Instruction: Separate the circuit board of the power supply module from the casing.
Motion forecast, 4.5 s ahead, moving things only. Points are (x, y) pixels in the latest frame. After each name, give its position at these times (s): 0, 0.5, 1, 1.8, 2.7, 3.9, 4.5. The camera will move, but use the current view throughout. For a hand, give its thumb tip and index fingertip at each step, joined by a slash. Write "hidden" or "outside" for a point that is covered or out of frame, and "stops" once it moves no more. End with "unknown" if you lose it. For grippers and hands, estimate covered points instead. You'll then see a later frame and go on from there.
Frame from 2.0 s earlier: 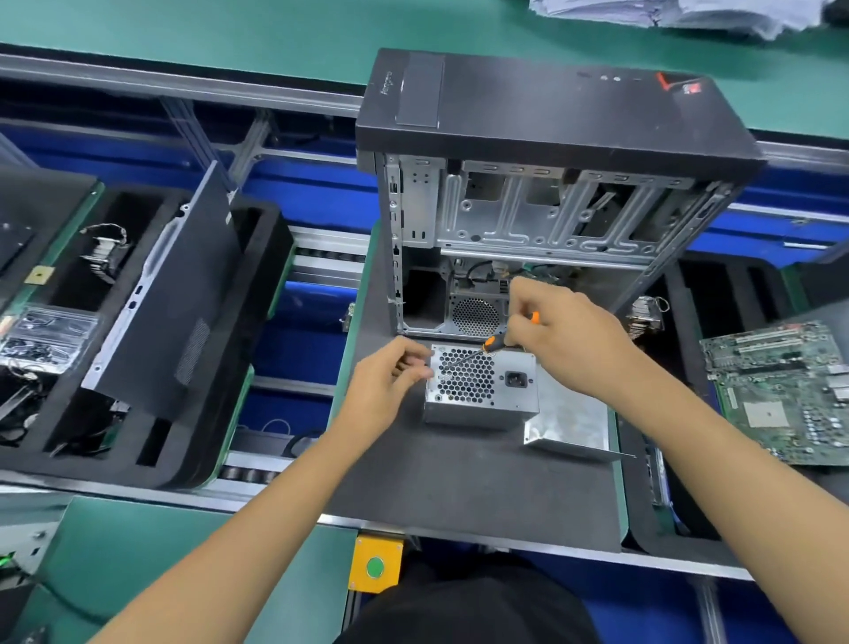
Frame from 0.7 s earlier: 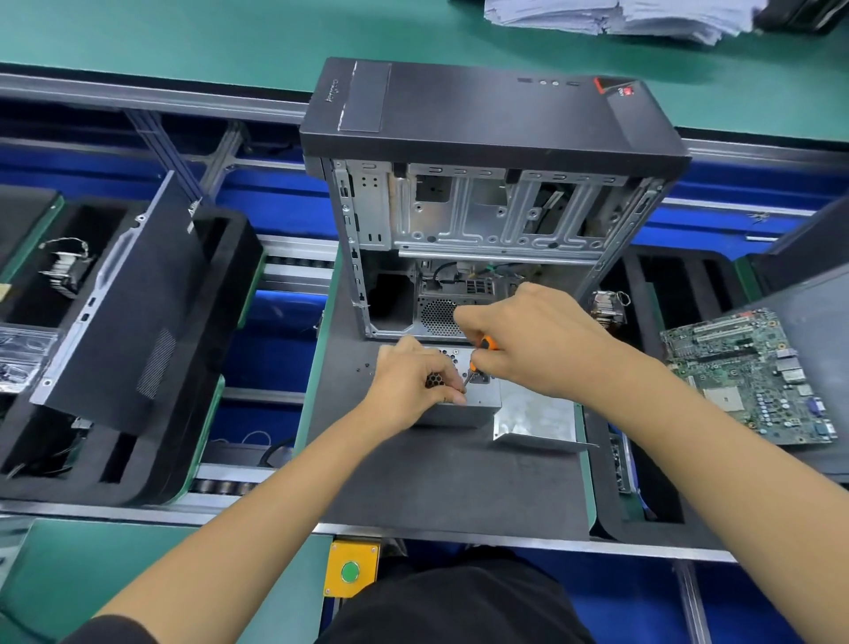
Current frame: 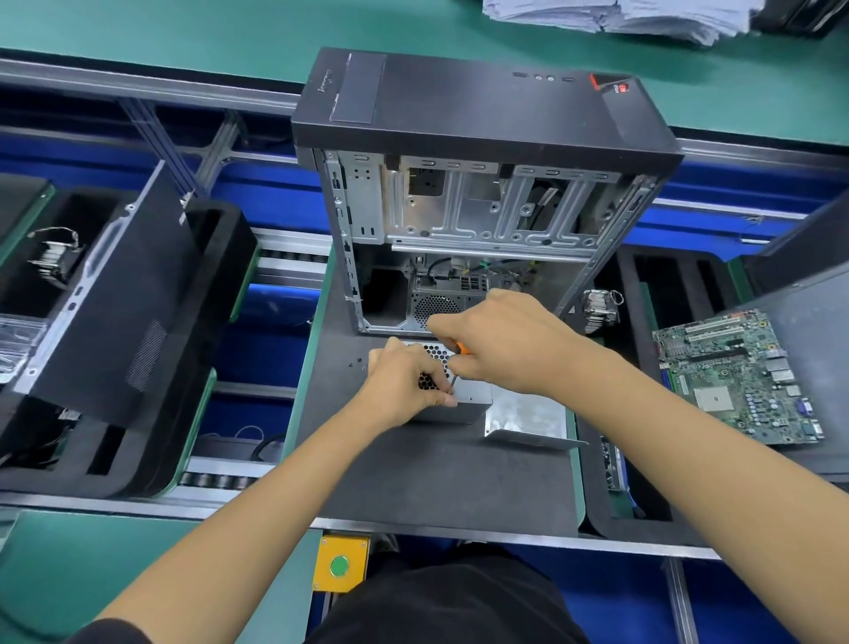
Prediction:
orange and black screwdriver: (460, 351) (441, 353) (445, 353) (457, 362) (453, 369) (447, 365) (456, 354)
left hand: (457, 401)/(446, 396) (452, 401)/(443, 398) (453, 397)/(446, 391) (397, 358)/(400, 369) (403, 347)/(402, 371) (455, 393)/(455, 383) (459, 390)/(457, 387)
right hand: (448, 352)/(460, 344) (433, 346)/(443, 345) (435, 353)/(437, 349) (464, 356)/(456, 350) (457, 351)/(445, 355) (438, 342)/(447, 335) (454, 358)/(442, 336)

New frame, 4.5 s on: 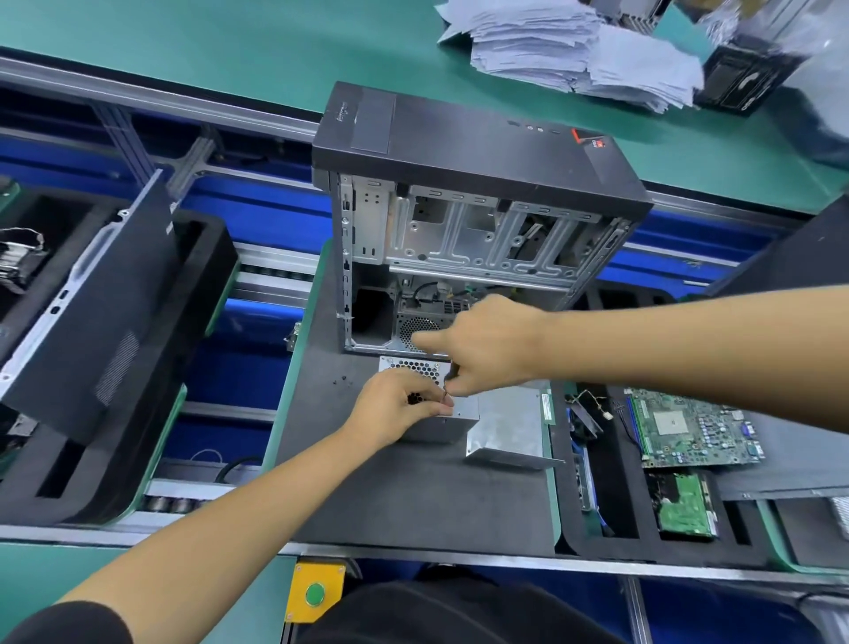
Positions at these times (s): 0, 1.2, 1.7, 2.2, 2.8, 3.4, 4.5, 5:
left hand: (450, 408)/(449, 405) (448, 412)/(441, 404) (446, 421)/(442, 402) (451, 412)/(444, 400) (457, 408)/(449, 399) (456, 407)/(447, 399) (452, 408)/(436, 403) (447, 414)/(428, 383)
right hand: (451, 376)/(440, 354) (450, 386)/(432, 390) (448, 387)/(438, 358) (445, 361)/(447, 360) (464, 374)/(463, 369) (450, 357)/(451, 356) (456, 368)/(455, 361) (454, 358)/(458, 356)

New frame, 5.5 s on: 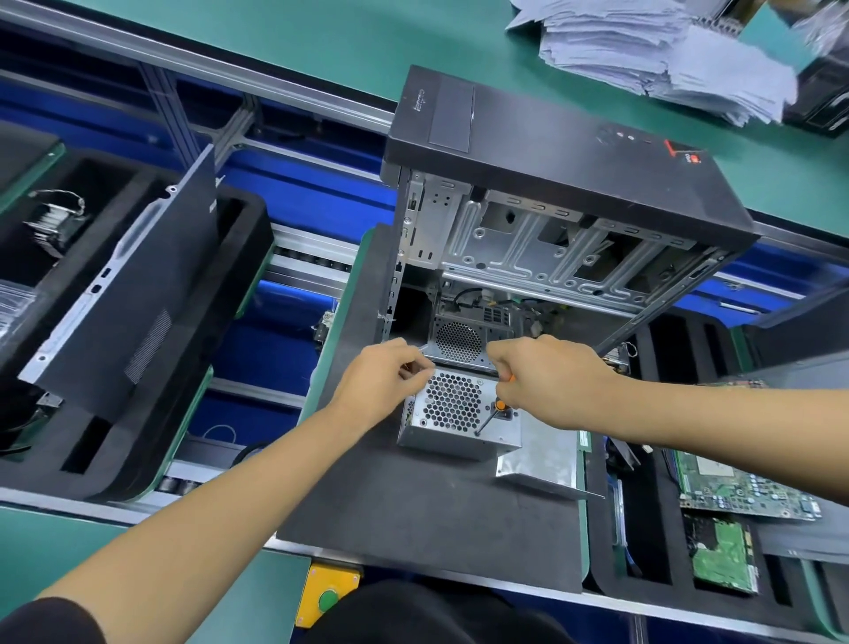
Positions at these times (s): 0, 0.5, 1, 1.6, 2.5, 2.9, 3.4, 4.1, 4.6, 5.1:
orange and black screwdriver: (503, 401) (456, 326) (453, 335) (442, 336) (440, 341) (440, 326) (433, 337) stops
right hand: (509, 383)/(516, 379) (465, 318)/(475, 313) (459, 321)/(471, 318) (450, 328)/(451, 323) (447, 330)/(424, 327) (440, 337)/(423, 312) (422, 328)/(439, 305) (447, 312)/(421, 310) (456, 318)/(433, 312) (449, 316)/(417, 313)

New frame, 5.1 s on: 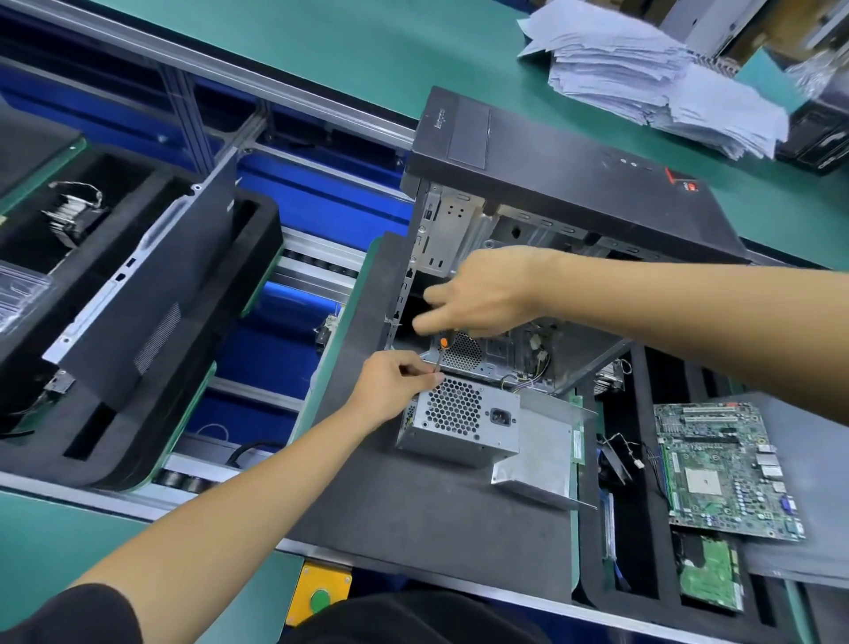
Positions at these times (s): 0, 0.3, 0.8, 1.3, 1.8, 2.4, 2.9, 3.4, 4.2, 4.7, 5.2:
orange and black screwdriver: (444, 341) (456, 337) (452, 348) (449, 352) (453, 362) (499, 335) (507, 331) (478, 322) (451, 319) (456, 317) (431, 339)
left hand: (441, 378)/(435, 376) (444, 377)/(439, 370) (442, 377)/(438, 372) (443, 379)/(439, 367) (437, 388)/(434, 362) (439, 380)/(430, 366) (437, 380)/(431, 364) (431, 380)/(430, 366) (413, 364)/(436, 370) (474, 301)/(458, 304) (440, 335)/(419, 332)
right hand: (457, 322)/(427, 317) (462, 317)/(480, 326) (450, 321)/(473, 319) (452, 332)/(463, 329) (458, 348)/(449, 342) (520, 325)/(532, 327) (503, 335)/(505, 330) (470, 317)/(480, 317) (442, 319)/(456, 319) (449, 334)/(448, 313) (432, 397)/(433, 390)

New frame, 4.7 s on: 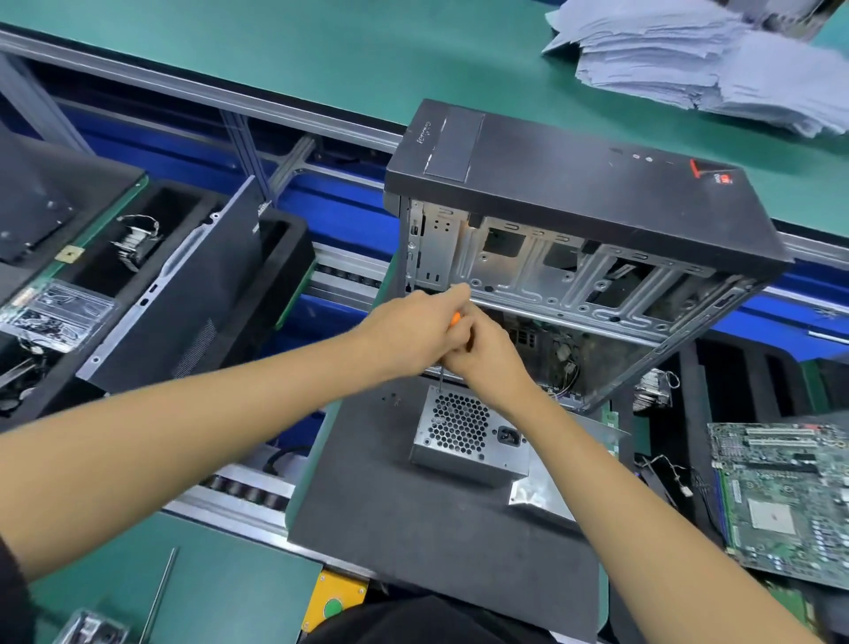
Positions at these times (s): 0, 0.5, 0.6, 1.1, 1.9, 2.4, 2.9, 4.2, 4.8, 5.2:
orange and black screwdriver: (451, 332) (429, 354) (436, 357) (451, 372) (438, 366) hidden hidden (418, 354) (435, 361) (450, 348)
left hand: (468, 315)/(450, 320) (439, 351)/(416, 348) (446, 355)/(429, 340) (456, 363)/(449, 356) (437, 358)/(426, 362) (437, 351)/(429, 361) (435, 365)/(428, 373) (427, 375)/(414, 384) unknown
right hand: (447, 349)/(443, 328) (438, 412)/(443, 405) (436, 410)/(442, 404) (438, 410)/(451, 409) (436, 413)/(449, 409) (432, 427)/(450, 415) (435, 414)/(437, 401) (443, 406)/(447, 375) (422, 369)/(433, 349) (439, 343)/(453, 340)

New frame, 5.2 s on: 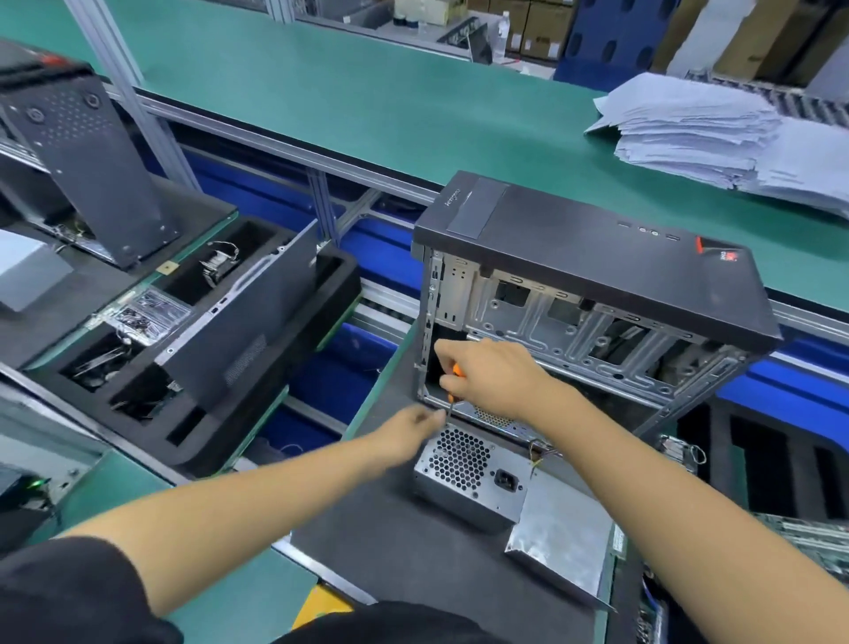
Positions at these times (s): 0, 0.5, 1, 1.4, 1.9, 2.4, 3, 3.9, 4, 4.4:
orange and black screwdriver: (455, 380) (456, 386) (449, 387) (447, 389) (434, 392) (442, 391) (452, 390) (450, 392) (447, 394) (446, 399)
left hand: (445, 412)/(439, 425) (443, 429)/(447, 433) (443, 429)/(447, 431) (444, 429)/(448, 433) (443, 434)/(447, 440) (444, 434)/(445, 435) (449, 430)/(448, 421) (451, 425)/(454, 419) stops
right hand: (447, 374)/(458, 373) (470, 377)/(455, 383) (449, 386)/(439, 374) (456, 383)/(443, 377) (443, 379)/(437, 393) (456, 383)/(442, 388) (470, 380)/(451, 384) (466, 380)/(443, 381) (461, 382)/(444, 385) (461, 380)/(439, 387)

